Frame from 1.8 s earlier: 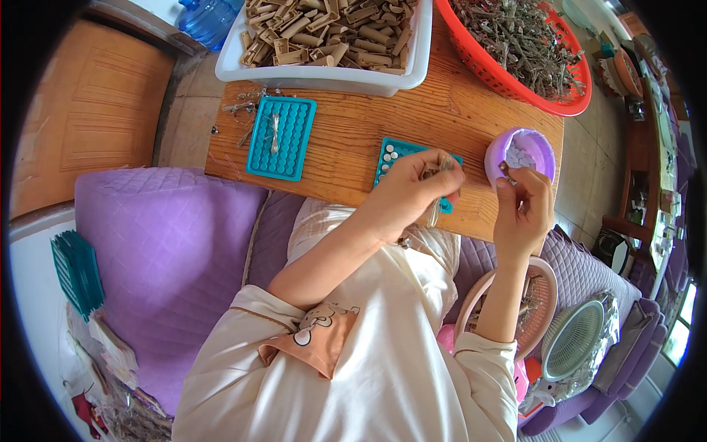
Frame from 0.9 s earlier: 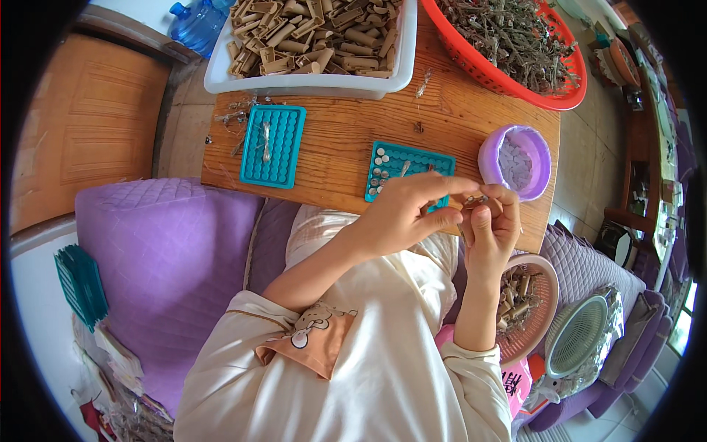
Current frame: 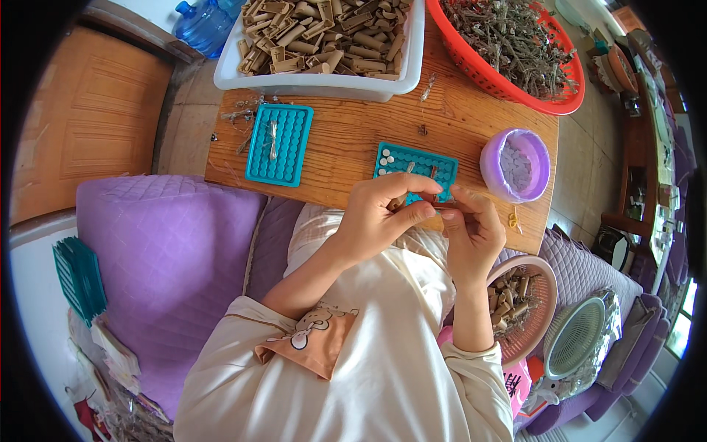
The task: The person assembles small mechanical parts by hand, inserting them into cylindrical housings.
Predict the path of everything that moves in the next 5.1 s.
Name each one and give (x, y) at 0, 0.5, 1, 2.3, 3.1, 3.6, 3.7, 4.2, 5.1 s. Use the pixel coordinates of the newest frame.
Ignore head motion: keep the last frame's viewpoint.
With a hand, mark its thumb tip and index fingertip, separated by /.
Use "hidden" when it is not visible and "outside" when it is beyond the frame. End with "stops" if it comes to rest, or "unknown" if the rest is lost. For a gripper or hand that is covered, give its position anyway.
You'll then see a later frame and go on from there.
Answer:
brown plastic housing half: (395, 203) (380, 200) (394, 205) (373, 192) (335, 204) (354, 212) stops
small LED circuit insert with wires: (442, 207) (426, 208) (409, 215) (374, 194) (335, 202) (353, 206) stops
left hand: (433, 210)/(432, 189) (369, 182)/(394, 171) (396, 225)/(393, 178) (363, 189)/(366, 168) (335, 202)/(333, 184) (352, 210)/(353, 192) (356, 211)/(357, 193) (360, 212)/(366, 193) (358, 211)/(364, 199)
right hand: (441, 209)/(450, 193) (425, 216)/(434, 195) (410, 220)/(424, 212) (394, 218)/(396, 183) (405, 194)/(405, 181) (403, 163)/(407, 149) (396, 160)/(399, 143) (372, 208)/(371, 200) (403, 166)/(395, 158)

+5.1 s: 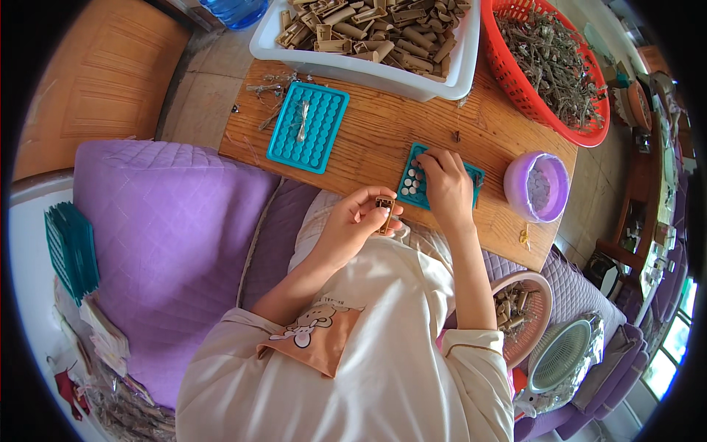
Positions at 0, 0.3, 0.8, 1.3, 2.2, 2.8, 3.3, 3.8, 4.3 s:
brown plastic housing half: (383, 212) (383, 212) (392, 214) (384, 210) (412, 233) (370, 187) (378, 187) (398, 193) (415, 187)
small LED circuit insert with wires: (383, 206) (383, 204) (392, 206) (382, 202) (412, 232) (372, 176) (378, 178) (399, 184) (416, 185)
brown plastic housing cover: hidden hidden hidden hidden hidden hidden (407, 39) (466, 175) (442, 195)
left hand: (385, 208)/(392, 196) (386, 207)/(392, 194) (391, 213)/(398, 193) (385, 206)/(392, 194) (413, 239)/(418, 222) (377, 180)/(383, 169) (384, 185)/(385, 165) (399, 180)/(409, 168) (406, 185)/(414, 153)
right hand: (431, 169)/(424, 159) (430, 172)/(427, 165) (402, 213)/(404, 205) (417, 170)/(418, 151) (418, 224)/(414, 193) (360, 19)/(369, 13) (399, 44)/(413, 45) (462, 189)/(475, 168) (441, 214)/(448, 195)

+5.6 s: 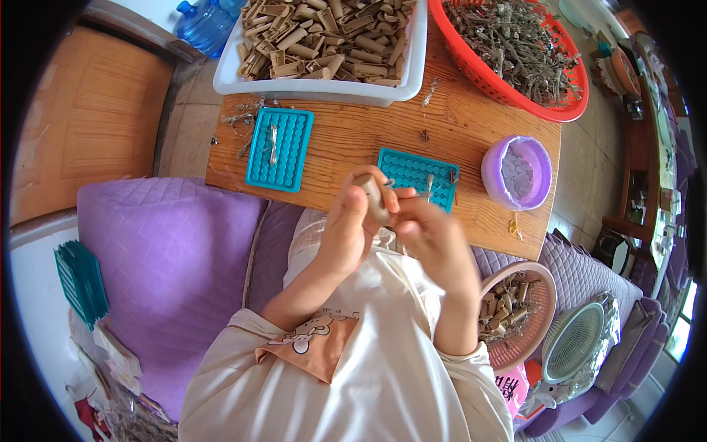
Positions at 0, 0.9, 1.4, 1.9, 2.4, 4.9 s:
brown plastic housing half: (369, 201) (383, 200) (397, 213) (411, 230) (421, 251) hidden
brown plastic housing cover: (373, 199) (386, 198) (401, 212) (413, 230) (423, 250) hidden
small clear plastic tab: hidden (522, 166) (421, 192) (425, 214) hidden hidden
left hand: (350, 190)/(383, 174) (362, 186)/(391, 174) (372, 187)/(411, 188) (396, 208)/(426, 214) (422, 234)/(436, 235) unknown
right hand: (405, 221)/(404, 206) (528, 166)/(528, 159) (431, 183)/(428, 183) (430, 214)/(433, 212) (439, 241)/(443, 237) (344, 67)/(338, 63)

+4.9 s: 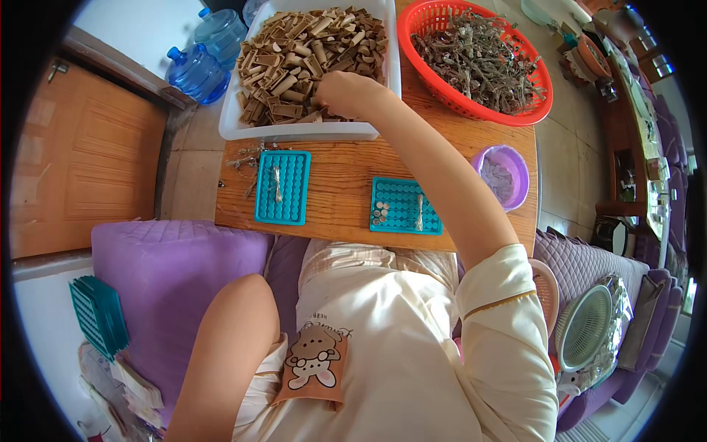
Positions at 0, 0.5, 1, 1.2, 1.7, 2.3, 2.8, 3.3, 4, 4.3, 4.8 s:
brown plastic housing half: hidden (394, 65) (419, 198) (418, 198) (455, 295) (444, 260) (441, 256) (444, 228) (400, 223) (393, 220) (403, 224)
small LED circuit insert with wires: (441, 193) (441, 193) (435, 213) (433, 221) (426, 244) (400, 223) (399, 224) (394, 228) (390, 225) (391, 222) (398, 229)
right hand: (332, 108)/(327, 105) (413, 63)/(399, 59) (430, 203)/(433, 202) (430, 205)/(432, 200) (426, 281)/(434, 266) (434, 246)/(422, 246) (429, 245)/(419, 244) (439, 230)/(425, 234) (400, 231)/(393, 239) (393, 232)/(389, 235) (398, 236)/(397, 225)

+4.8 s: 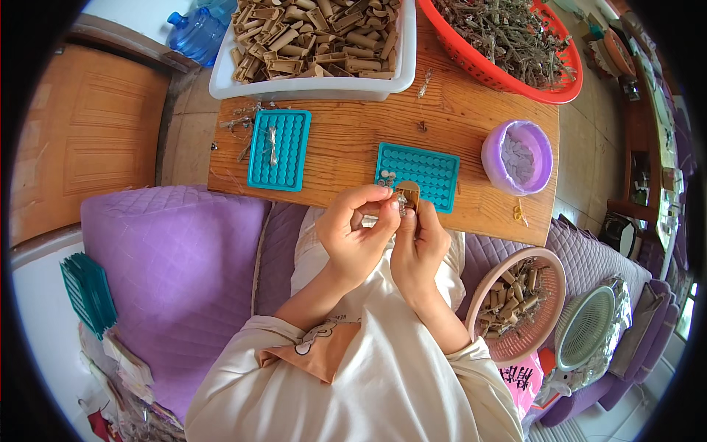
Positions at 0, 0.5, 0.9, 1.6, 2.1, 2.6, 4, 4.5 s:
brown plastic housing half: (408, 197) (403, 201) (402, 196) (370, 193) (362, 188) (324, 179) (341, 204) (357, 208)
small LED circuit insert with wires: (402, 202) (404, 204) (402, 199) (370, 192) (362, 188) (324, 177) (340, 196) (354, 199)
left hand: (390, 205)/(379, 189) (398, 205)/(402, 168) (397, 199)/(409, 179) (361, 186)/(373, 168) (361, 193)/(355, 165) (326, 180)/(323, 157) (339, 196)/(349, 187) (357, 203)/(367, 191)
right hand: (401, 210)/(401, 197) (397, 214)/(400, 197) (397, 208)/(388, 198) (387, 212)/(395, 190) (372, 204)/(376, 169) (401, 173)/(401, 153) (392, 177)/(386, 163) (369, 206)/(362, 197)

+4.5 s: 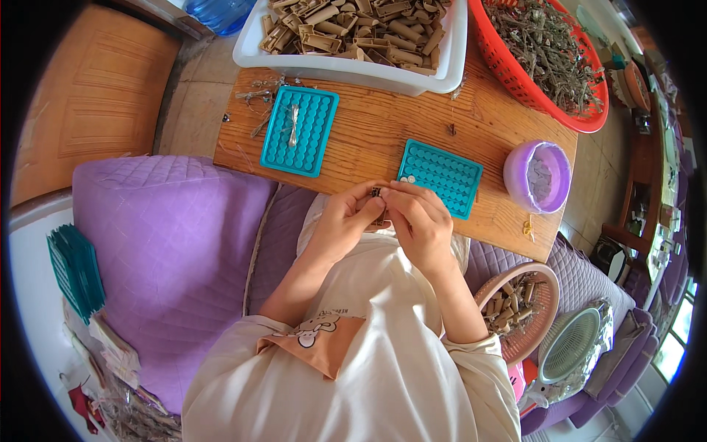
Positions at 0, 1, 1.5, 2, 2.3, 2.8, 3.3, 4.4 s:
brown plastic housing half: (379, 203) (385, 211) (406, 217) (416, 243) (396, 227) (350, 197) (361, 181) (428, 208)
small LED circuit insert with wires: (377, 193) (386, 204) (406, 215) (416, 242) (396, 227) (349, 187) (360, 171) (434, 210)
brown plastic housing cover: hidden hidden hidden hidden hidden hidden (405, 33) (450, 208)
left hand: (381, 198)/(390, 187) (385, 210)/(393, 196) (405, 225)/(413, 205) (415, 254)/(419, 239) (406, 242)/(410, 222) (352, 189)/(359, 177) (365, 178)/(367, 152) (429, 228)/(434, 180)
right hand: (393, 203)/(390, 194) (404, 211)/(406, 200) (419, 222)/(427, 221) (423, 246)/(419, 220) (412, 226)/(396, 188) (317, 44)/(330, 24) (416, 50)/(419, 35) (441, 223)/(448, 204)

